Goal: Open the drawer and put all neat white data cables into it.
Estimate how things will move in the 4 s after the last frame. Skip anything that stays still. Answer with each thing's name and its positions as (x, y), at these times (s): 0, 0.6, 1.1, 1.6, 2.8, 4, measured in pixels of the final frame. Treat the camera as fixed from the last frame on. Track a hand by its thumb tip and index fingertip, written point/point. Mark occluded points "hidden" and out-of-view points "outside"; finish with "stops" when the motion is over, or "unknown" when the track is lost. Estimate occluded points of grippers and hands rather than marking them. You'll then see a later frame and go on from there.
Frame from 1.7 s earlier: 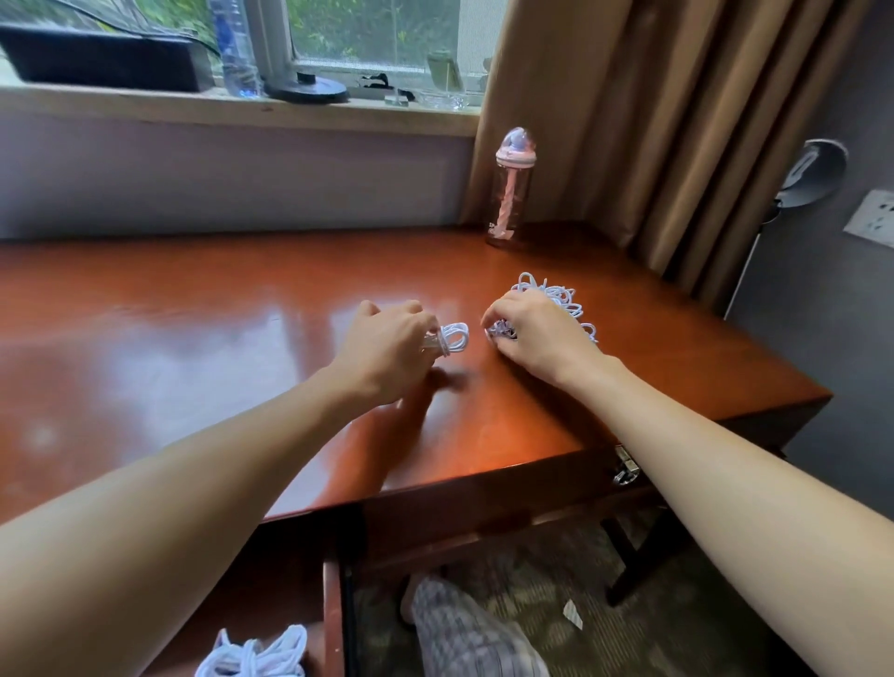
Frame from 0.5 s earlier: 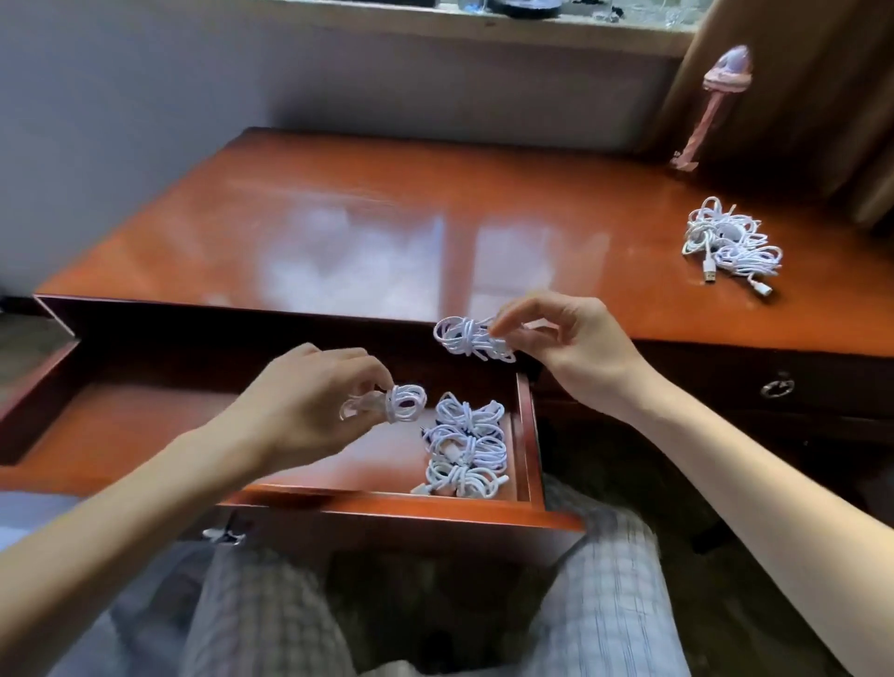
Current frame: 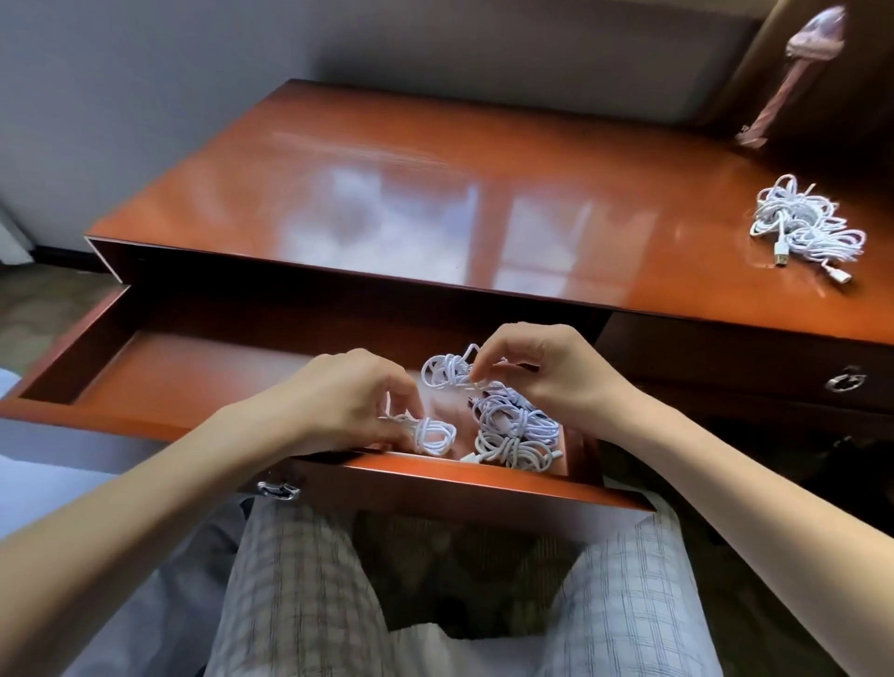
coiled white data cable: (419, 434) (401, 445) (414, 464) stops
coiled white data cable: (454, 371) (438, 407) (433, 446) stops
coiled white data cable: (782, 223) (782, 223) (782, 223) (782, 223) (782, 223) (644, 233)
coiled white data cable: (830, 244) (830, 244) (830, 244) (830, 244) (827, 239) (745, 254)
left hand: (418, 440)/(421, 415) (418, 431)/(421, 412) (415, 418)/(423, 408) (491, 356)/(503, 338) (749, 249)/(780, 229) (641, 227)/(651, 222)
right hand: (487, 373)/(476, 373) (462, 400)/(442, 391) (472, 420)/(442, 406) (545, 349)/(523, 341) (819, 260)/(816, 224) (741, 274)/(737, 242)

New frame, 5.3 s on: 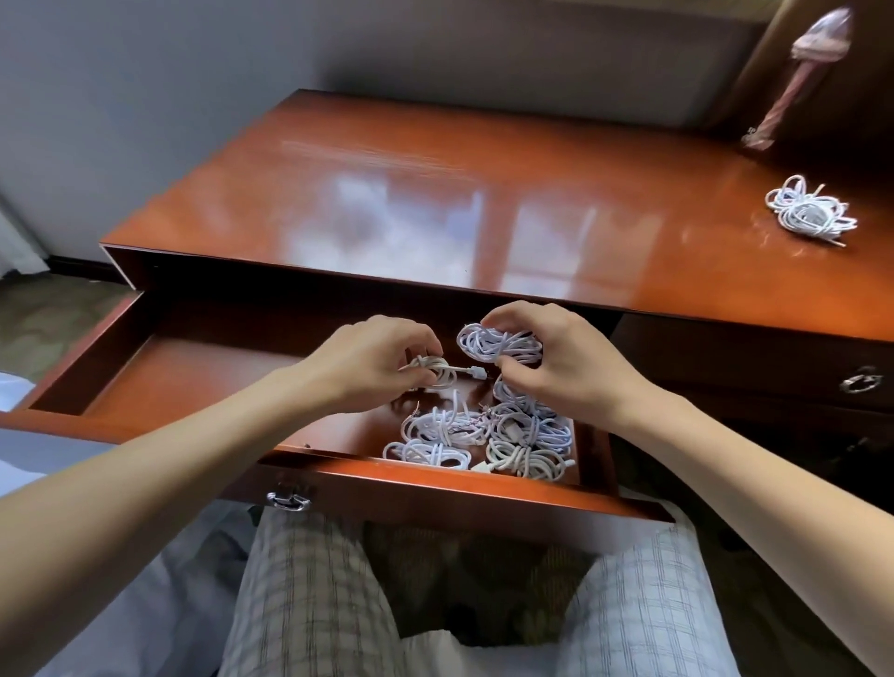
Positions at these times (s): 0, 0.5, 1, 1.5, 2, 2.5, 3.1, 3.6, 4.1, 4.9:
coiled white data cable: (430, 371) (427, 392) (422, 420) (422, 437) (429, 443) stops
coiled white data cable: (499, 343) (512, 364) (526, 372) (527, 400) (522, 406) stops
coiled white data cable: (799, 201) (799, 201) (799, 201) (799, 201) (799, 201) (799, 201) (799, 201) (799, 201) (805, 204) (650, 253)
coiled white data cable: (814, 219) (814, 219) (814, 219) (814, 219) (814, 219) (814, 219) (814, 219) (807, 225) (822, 232) (725, 278)
left hand: (436, 369)/(444, 349) (443, 395)/(447, 374) (445, 425)/(447, 401) (440, 437)/(448, 418) (473, 394)/(479, 376) (617, 304)/(630, 284) (745, 248)/(761, 219) (761, 219)/(796, 169) (782, 210)/(794, 200) (641, 258)/(652, 245)
right hand: (500, 357)/(485, 320) (514, 378)/(499, 343) (529, 385)/(513, 351) (525, 415)/(515, 386) (556, 387)/(533, 366) (710, 291)/(689, 264) (809, 253)/(800, 220) (803, 240)/(819, 211) (805, 235)/(830, 229) (705, 291)/(720, 265)

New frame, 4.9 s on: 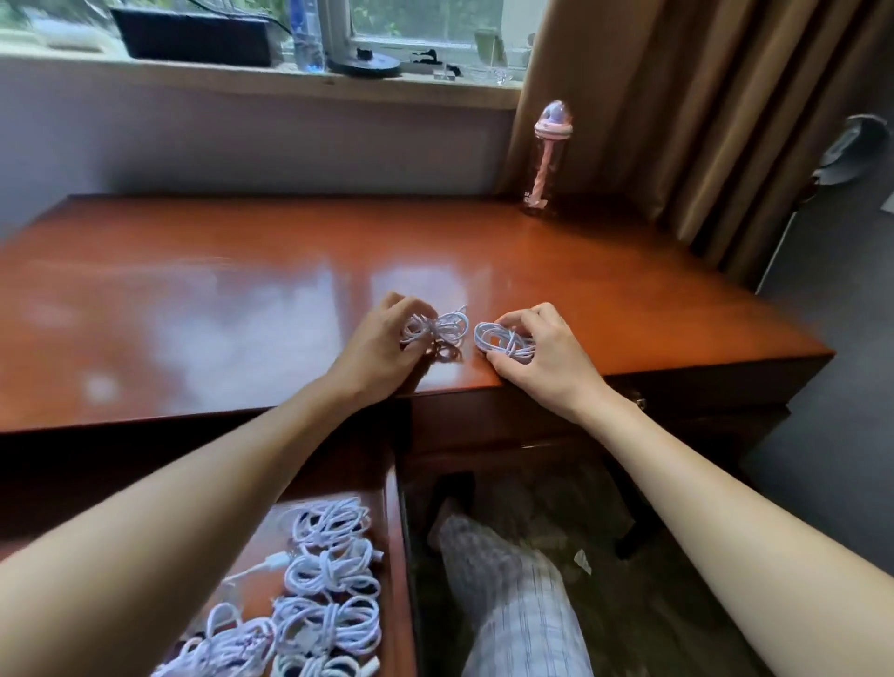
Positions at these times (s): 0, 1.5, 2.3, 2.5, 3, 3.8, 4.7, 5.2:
coiled white data cable: (434, 329) (218, 552) (230, 554) (230, 554) (230, 554) (230, 554) (230, 554) hidden
coiled white data cable: (504, 341) (244, 489) (239, 513) (240, 515) (240, 515) (240, 515) (240, 515) hidden
red-brown wooden drawer: (196, 579) (196, 579) (196, 579) (196, 579) (196, 579) (147, 537) (168, 468) (177, 448)
left hand: (427, 336)/(434, 322) (194, 571)/(203, 527) (176, 554)/(185, 532) (151, 565)/(178, 523) (59, 659)/(101, 569) outside (141, 580)/(132, 455) (187, 465)/(170, 381)
right hand: (488, 356)/(498, 328) (219, 507)/(230, 466) (227, 515)/(230, 481) (235, 519)/(234, 482) (217, 577)/(210, 509) outside/(193, 656) (216, 566)/(262, 415) (244, 458)/(286, 366)

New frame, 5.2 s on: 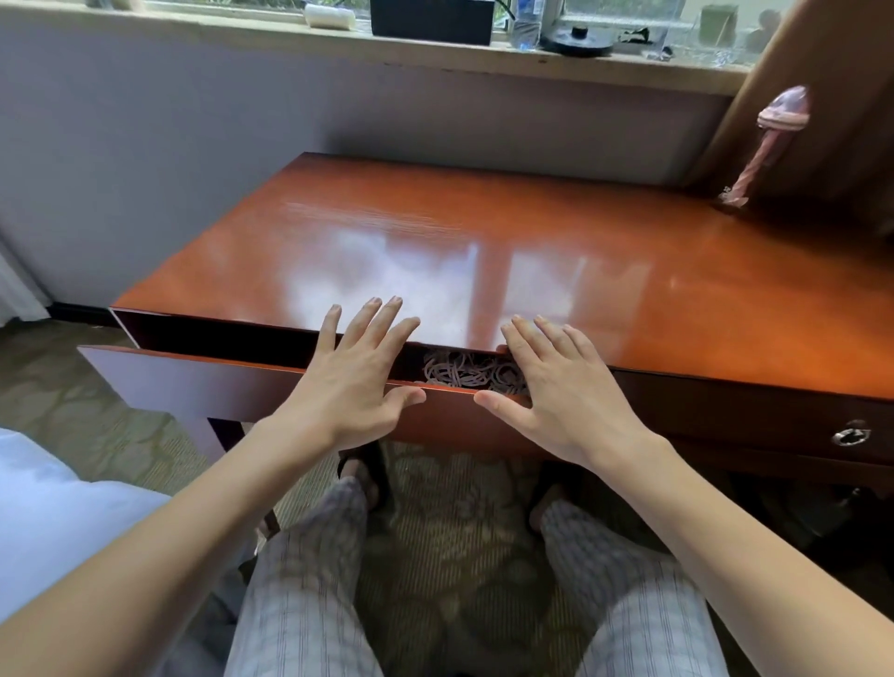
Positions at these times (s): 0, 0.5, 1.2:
left hand: (423, 384)/(416, 313) (426, 368)/(412, 342) (417, 349)/(408, 340)
right hand: (480, 388)/(508, 319) (481, 369)/(511, 347) (486, 355)/(515, 341)

